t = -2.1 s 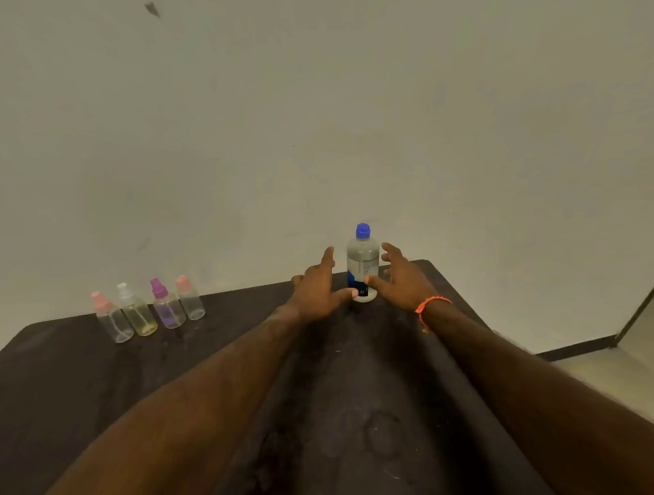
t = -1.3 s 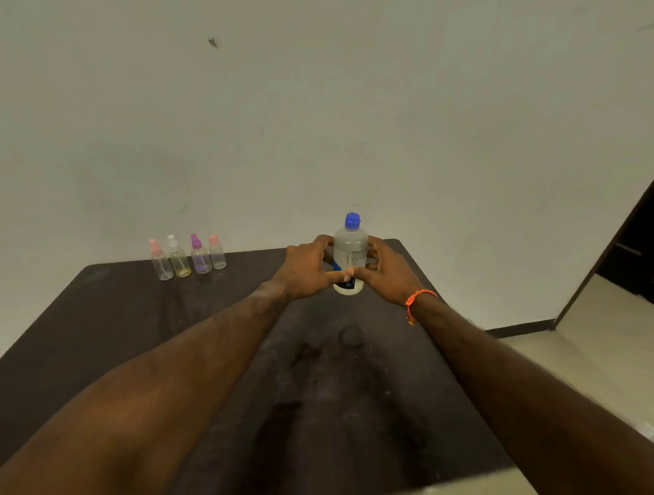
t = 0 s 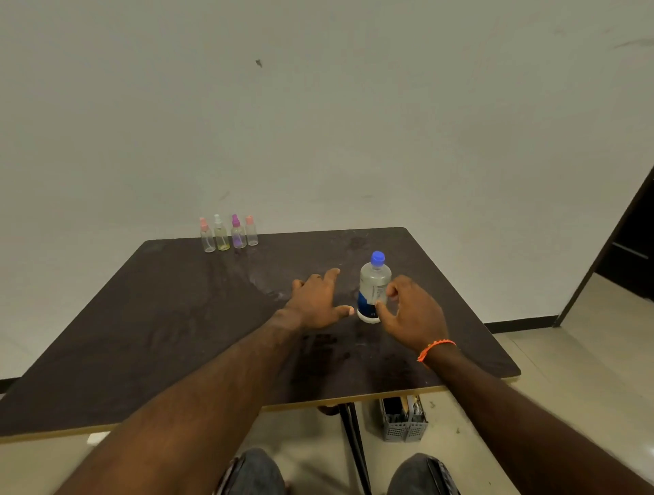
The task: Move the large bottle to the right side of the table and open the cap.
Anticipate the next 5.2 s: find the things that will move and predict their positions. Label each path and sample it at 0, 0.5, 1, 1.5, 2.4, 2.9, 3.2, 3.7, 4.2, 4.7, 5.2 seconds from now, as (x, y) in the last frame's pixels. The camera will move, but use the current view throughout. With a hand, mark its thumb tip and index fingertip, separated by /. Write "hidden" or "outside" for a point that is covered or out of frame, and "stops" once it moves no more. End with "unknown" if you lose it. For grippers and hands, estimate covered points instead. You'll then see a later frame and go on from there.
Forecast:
small clear bottle: (251, 233) (251, 233) (251, 233) (249, 231) (256, 263) (252, 302) stops
pink screw cap: (249, 219) (249, 219) (249, 219) (247, 220) (253, 249) (251, 288) (252, 288) stops
small purple-tinted bottle: (238, 236) (238, 236) (238, 236) (237, 236) (241, 266) (235, 306) stops
purple spray top: (235, 220) (235, 220) (235, 220) (235, 221) (237, 245) (231, 285) stops
small yellow-tinted bottle: (222, 237) (222, 237) (222, 237) (222, 237) (228, 274) (218, 310) stops
white spray top: (218, 220) (218, 220) (218, 220) (219, 220) (225, 254) (214, 288) stops
small clear bottle with pink spray top: (206, 236) (206, 236) (206, 236) (206, 235) (214, 273) (200, 308) (201, 307) (196, 305) stops
left hand: (351, 306)/(333, 266) (252, 299)/(227, 258) (220, 262)/(194, 240) (222, 243)/(216, 234) (234, 285)/(229, 278) (224, 320)/(219, 311) (224, 319)/(221, 304) (215, 320)/(198, 284) (231, 295)/(206, 250) (349, 319)/(331, 267) (391, 291)/(370, 269)
right hand: (372, 308)/(384, 297) (274, 299)/(278, 269) (249, 252)/(258, 225) (237, 243)/(243, 227) (243, 277)/(246, 263) (236, 317)/(240, 296) (238, 317)/(244, 292) (253, 317)/(260, 281) (296, 304)/(289, 283) (386, 306)/(380, 301) (378, 264)/(381, 251)

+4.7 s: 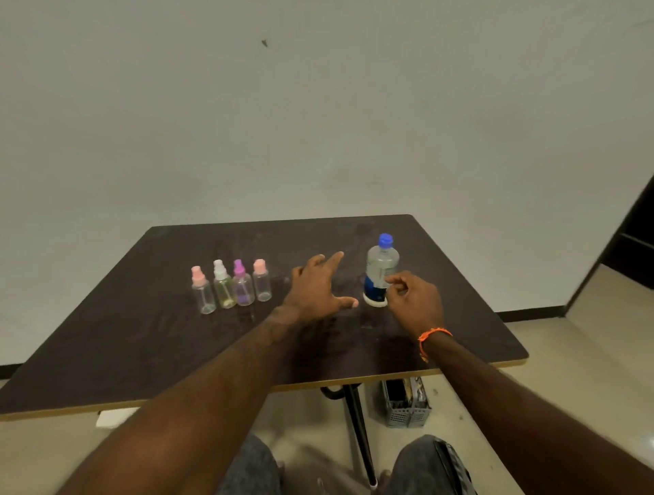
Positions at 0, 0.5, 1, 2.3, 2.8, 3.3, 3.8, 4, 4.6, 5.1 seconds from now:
left hand: (356, 301)/(338, 250) (399, 274)/(377, 252) (398, 272)/(378, 253) (398, 278)/(378, 255) stops
right hand: (394, 289)/(387, 283) (386, 247)/(389, 233) (382, 241)/(375, 230) (378, 244)/(383, 230) (376, 247)/(380, 229) (383, 245)/(384, 228) (392, 248)/(381, 225) (378, 241)/(381, 232) (386, 247)/(373, 233) (389, 243)/(380, 228)

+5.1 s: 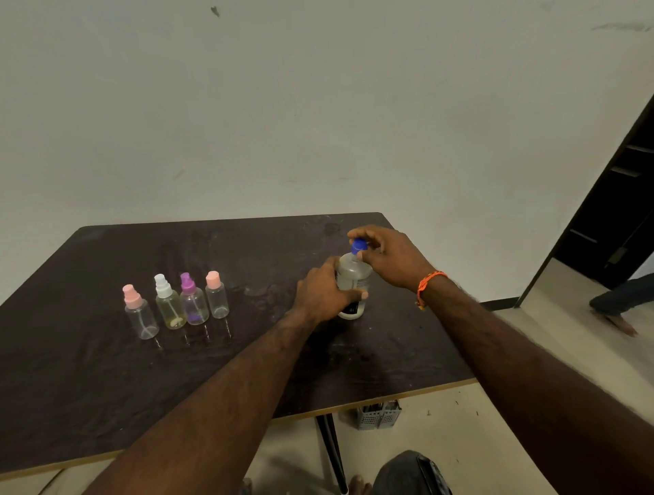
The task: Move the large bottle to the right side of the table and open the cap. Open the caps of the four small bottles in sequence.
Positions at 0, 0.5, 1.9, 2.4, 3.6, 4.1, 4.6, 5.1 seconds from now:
large clear bottle with blue label: (353, 285) (353, 286) (353, 256) stops
blue screw cap: (359, 245) (391, 291) hidden (389, 300) stops
small clear bottle: (217, 300) (217, 300) (217, 300) (217, 300) (274, 330) (267, 328) stops
pink screw cap: (213, 279) (213, 279) (213, 279) hidden (274, 309) (260, 308) stops
left hand: (368, 293)/(347, 265) (372, 294)/(349, 264) (362, 264)/(326, 231) (270, 268)/(252, 234) (269, 345)/(269, 304) (274, 333)/(261, 318) stops
right hand: (362, 252)/(352, 235) (384, 298)/(389, 286) (363, 260)/(376, 236) (318, 288)/(312, 276) (274, 336)/(285, 281) (256, 313)/(269, 307) (257, 314)/(258, 293) (255, 310)/(256, 288)

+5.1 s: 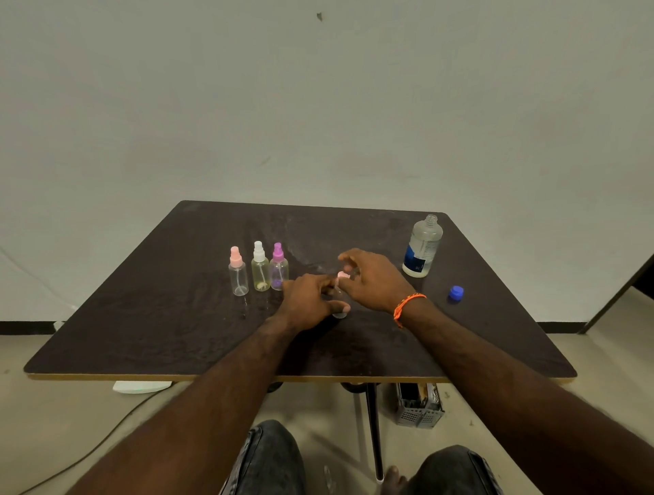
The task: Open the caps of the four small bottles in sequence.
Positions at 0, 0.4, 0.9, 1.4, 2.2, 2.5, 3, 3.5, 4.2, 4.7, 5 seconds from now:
small clear bottle: (340, 301) (340, 301) (340, 300) (341, 300) (341, 299) (341, 298) (340, 297) (336, 276) (338, 256) stops
pink screw cap: (342, 277) (342, 277) (343, 277) (344, 276) (351, 267) (395, 277) (417, 290) stops
left hand: (348, 304)/(340, 290) (347, 305)/(339, 292) (347, 305)/(338, 292) (347, 306)/(338, 294) (347, 307)/(338, 296) (349, 308)/(339, 295) (349, 310)/(340, 298) (339, 284)/(338, 279) (331, 267)/(317, 236) (288, 258)/(275, 235) (282, 254)/(278, 250)
right hand: (339, 280)/(338, 262) (341, 284)/(337, 261) (339, 281)/(342, 256) (340, 281)/(341, 257) (354, 268)/(346, 255) (396, 278)/(397, 274) (408, 294)/(424, 279) (339, 281)/(343, 263) (338, 263)/(350, 242) (299, 275)/(304, 251) (280, 274)/(287, 245)

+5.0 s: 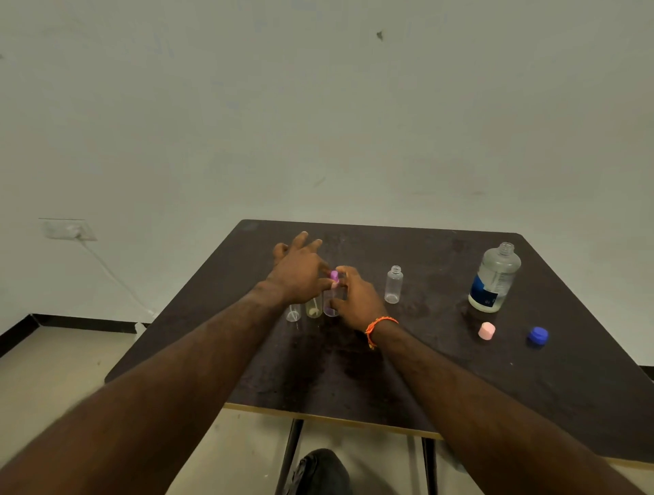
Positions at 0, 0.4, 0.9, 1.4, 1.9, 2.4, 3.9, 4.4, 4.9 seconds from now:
small purple-tinted bottle: (332, 299) (366, 331) (387, 341) (386, 338) (386, 339) (388, 338) (431, 337) stops
purple spray top: (334, 277) (367, 304) (388, 316) (388, 312) (387, 315) (390, 313) (508, 290) (522, 341) (524, 339)
left hand: (335, 282)/(331, 277) (365, 311)/(364, 300) (388, 353)/(382, 331) (391, 341)/(386, 320) (391, 341)/(384, 325) (396, 345)/(387, 328) (435, 342)/(429, 321) (434, 342)/(430, 318) (434, 343)/(429, 324)
right hand: (332, 302)/(340, 271) (364, 331)/(369, 295) (381, 346)/(389, 302) (388, 321)/(381, 308) (392, 319)/(380, 310) (394, 316)/(381, 305) (503, 295)/(504, 294) (521, 337)/(526, 340) (515, 331)/(526, 334)

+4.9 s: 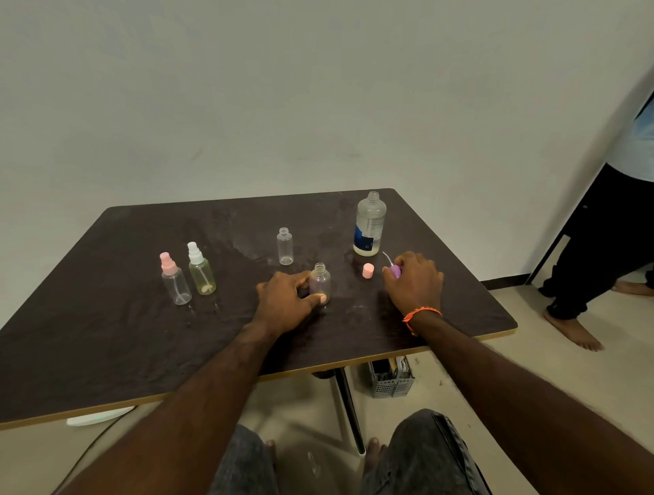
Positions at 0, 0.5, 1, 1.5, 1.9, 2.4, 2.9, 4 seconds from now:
small purple-tinted bottle: (320, 285) (289, 278) (264, 250) stops
small yellow-tinted bottle: (202, 276) (202, 276) (202, 276) (202, 276) (202, 275) (236, 282) (292, 296) (291, 297)
white spray top: (194, 251) (194, 251) (194, 251) (194, 251) (193, 249) (229, 255) (292, 272) (288, 272)
left hand: (324, 289)/(318, 274) (295, 287)/(287, 276) (268, 259)/(260, 263) (269, 252)/(254, 229) (203, 248)/(190, 242) (241, 261)/(235, 262) (290, 308)/(297, 280) (301, 298)/(294, 290)
right hand: (387, 265)/(395, 265) (309, 291)/(302, 276) (285, 279)/(271, 265) (291, 276)/(282, 264) (250, 276)/(238, 264) (240, 280)/(240, 262) (294, 293)/(295, 271) (280, 281)/(276, 266)

